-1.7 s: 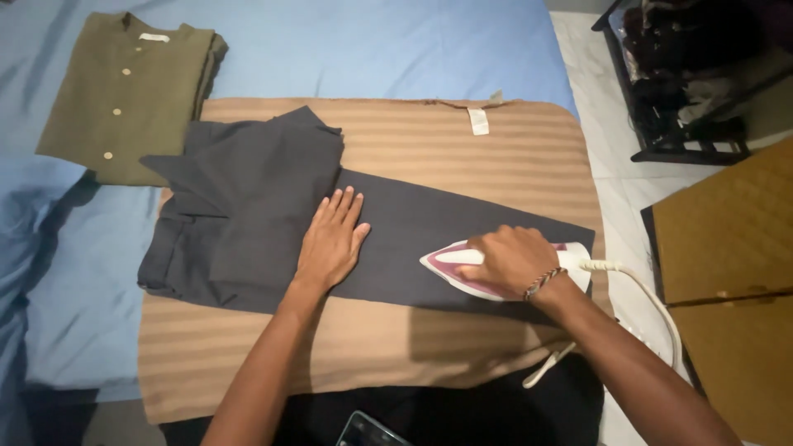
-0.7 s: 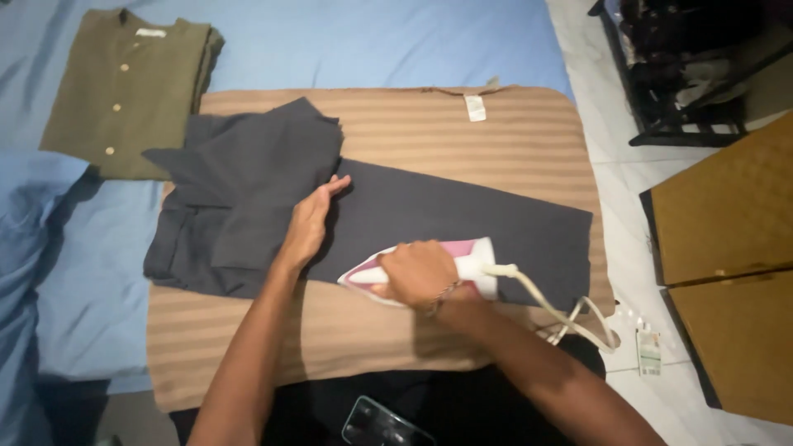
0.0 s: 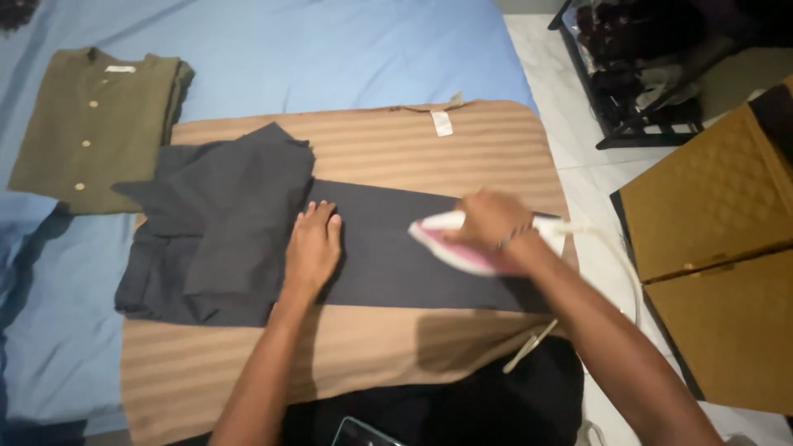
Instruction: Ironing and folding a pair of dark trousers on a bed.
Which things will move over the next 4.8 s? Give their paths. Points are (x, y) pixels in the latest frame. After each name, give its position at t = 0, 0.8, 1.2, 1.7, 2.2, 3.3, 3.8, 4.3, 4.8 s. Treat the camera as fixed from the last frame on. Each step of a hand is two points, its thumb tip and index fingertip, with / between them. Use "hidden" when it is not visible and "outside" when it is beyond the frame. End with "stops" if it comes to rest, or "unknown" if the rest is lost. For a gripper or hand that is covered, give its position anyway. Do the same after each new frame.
pink and white iron: (483, 243) (521, 272) (562, 228) (568, 201) (523, 82) (517, 95) stops
dark grey trousers: (316, 242) (316, 242) (316, 242) (316, 242) (316, 242) (314, 246) (308, 248) (356, 254) (332, 244)
left hand: (336, 215)/(336, 203) (383, 227)/(360, 196) (395, 239)/(380, 210) (442, 251)/(425, 218) (442, 249)/(425, 216) (444, 256)/(431, 222) (444, 261)/(432, 228) (526, 282)/(511, 242) (410, 271)/(395, 236)
right hand: (443, 235)/(459, 220) (478, 280)/(484, 266) (526, 216)/(543, 207) (531, 191)/(551, 185) (551, 72)/(542, 83) (526, 262)/(555, 240) (498, 263)/(520, 259) (703, 253)/(751, 248) (474, 235)/(487, 208)

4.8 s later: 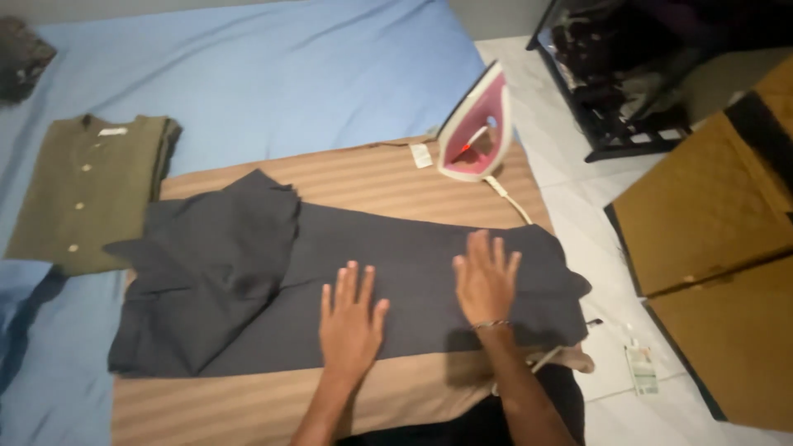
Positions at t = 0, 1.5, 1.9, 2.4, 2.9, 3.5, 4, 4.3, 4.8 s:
pink and white iron: (476, 128) (435, 175) (457, 132) (460, 200) (461, 114) (467, 121) (474, 130) stops
dark grey trousers: (316, 285) (316, 285) (316, 285) (316, 285) (316, 285) (316, 285) (316, 285) (315, 289) (346, 289)
left hand: (388, 300)/(372, 267) (328, 245)/(318, 223) (325, 247)/(317, 225) (320, 249)/(315, 227) (408, 252)/(411, 221) (421, 253)/(416, 217) (477, 288)/(464, 240) (529, 323)/(524, 266) (531, 295)/(514, 256)
right hand: (452, 261)/(462, 234) (415, 169)/(428, 141) (442, 156)/(455, 124) (438, 217)/(450, 196) (482, 106)/(485, 108) (483, 145)/(497, 123) (579, 274)/(575, 273) (573, 315)/(546, 323) (598, 280)/(604, 268)

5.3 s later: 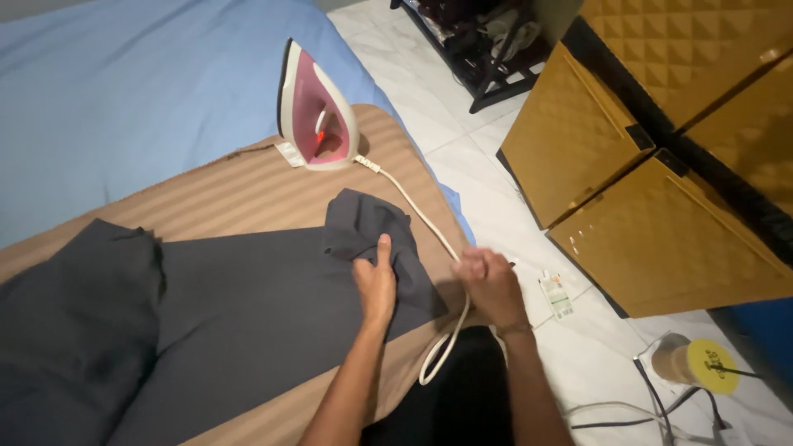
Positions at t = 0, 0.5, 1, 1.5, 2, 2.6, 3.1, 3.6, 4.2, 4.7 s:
dark grey trousers: (204, 332) (210, 324) (201, 332) (200, 329) (207, 323) (210, 312) (213, 315) (203, 328) (183, 328) (183, 328)
left hand: (384, 236)/(390, 258) (498, 248)/(475, 226) (444, 289)/(436, 240) (453, 321)/(446, 265) (449, 308)/(448, 276) (362, 205)/(354, 206) (284, 210)/(278, 217) (180, 230)/(174, 232) (306, 247)/(296, 229) (297, 243)/(288, 216)
right hand: (466, 260)/(469, 256) (470, 216)/(456, 215) (460, 218)/(486, 192) (467, 178)/(481, 176) (424, 201)/(433, 198) (424, 192)/(432, 194) (439, 181)/(444, 179) (330, 242)/(334, 204) (340, 211)/(344, 187) (316, 95)/(336, 84)

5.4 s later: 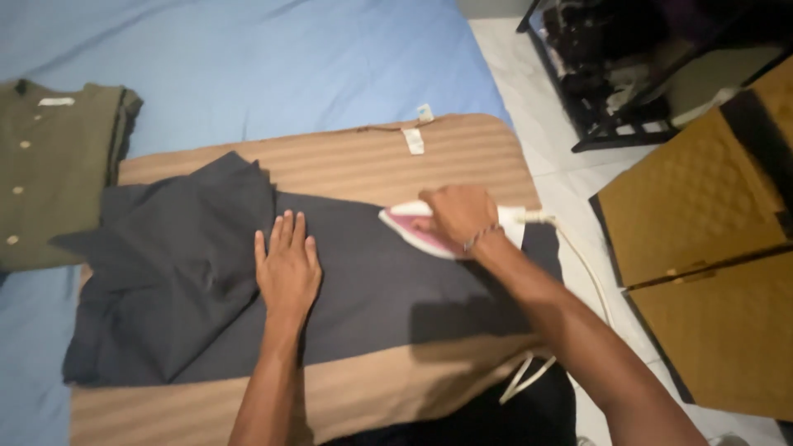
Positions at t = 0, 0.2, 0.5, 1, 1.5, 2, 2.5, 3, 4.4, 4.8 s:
pink and white iron: (452, 228) (451, 218) (469, 298) (455, 211) (393, 240) (361, 216) (327, 197) (476, 245) (490, 114) (490, 112)
left hand: (309, 238)/(299, 214) (307, 234)/(297, 210) (306, 233)/(297, 208) (305, 232)/(295, 206) (226, 230)/(231, 207) (238, 235)/(240, 213) (270, 263)/(275, 253) (347, 240)/(348, 228) (412, 246)/(392, 212) (409, 247)/(394, 215)
right hand: (411, 227)/(427, 203) (418, 220)/(435, 200) (433, 327)/(432, 305) (419, 217)/(435, 197) (356, 260)/(363, 233) (316, 224)/(321, 201) (274, 192)/(290, 174) (436, 247)/(451, 224) (506, 102)/(520, 94) (499, 122)/(550, 84)

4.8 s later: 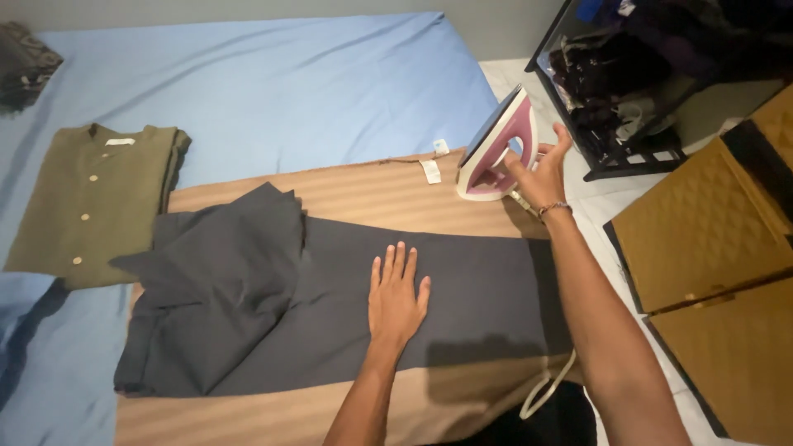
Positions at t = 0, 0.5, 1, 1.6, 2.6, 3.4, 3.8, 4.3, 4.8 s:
pink and white iron: (499, 151) (494, 166) stops
dark grey trousers: (320, 301) (320, 301) (324, 303) (326, 303) (350, 303) (324, 311) (322, 321) (350, 317) (346, 314)
left hand: (425, 278)/(410, 248) (377, 317)/(358, 283) (221, 336)/(196, 325) (206, 350)/(182, 339) (239, 381)/(230, 356) (292, 341)/(244, 321) (488, 297)/(473, 265) (545, 252)/(531, 252) (546, 259)/(536, 250)
right hand: (508, 160)/(555, 125) (358, 235)/(350, 228) (187, 293)/(204, 245) (170, 287)/(159, 274) (593, 263)/(597, 271) (617, 335)/(623, 335) (576, 333)/(583, 318) (571, 355)/(601, 351) (586, 369)/(606, 352)

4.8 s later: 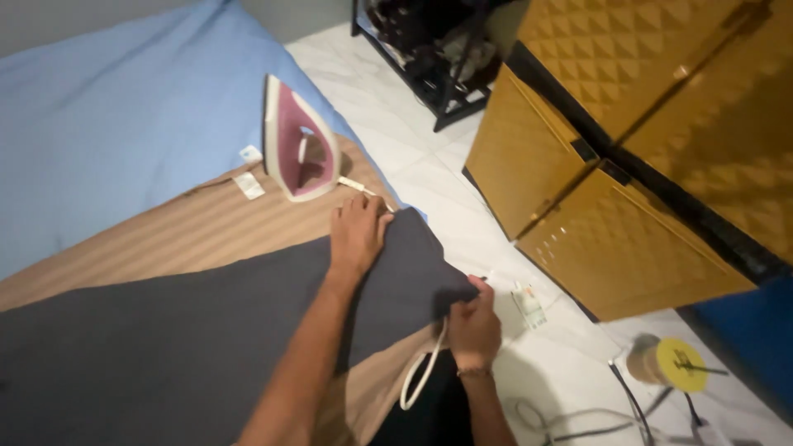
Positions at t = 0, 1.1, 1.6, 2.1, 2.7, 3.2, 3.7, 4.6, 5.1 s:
pink and white iron: (300, 144) (300, 144) (300, 144) (300, 144) (300, 144) (300, 144) (307, 142) (144, 432) outside
dark grey trousers: (198, 353) (200, 361) (198, 363) (203, 353) (201, 345) (199, 349) (163, 375) (163, 375) (124, 403)
left hand: (391, 215)/(381, 210) (438, 293)/(417, 248) (436, 290)/(420, 248) (436, 290)/(434, 255) (454, 274)/(462, 246) (434, 265)/(439, 244) (342, 267)/(337, 240) outside outside
right hand: (459, 303)/(472, 280) (457, 300)/(464, 272) (476, 299)/(499, 278) (485, 253)/(511, 241) (503, 228)/(560, 176) (470, 234)/(466, 213) (318, 151)/(341, 125) outside/(106, 421) outside

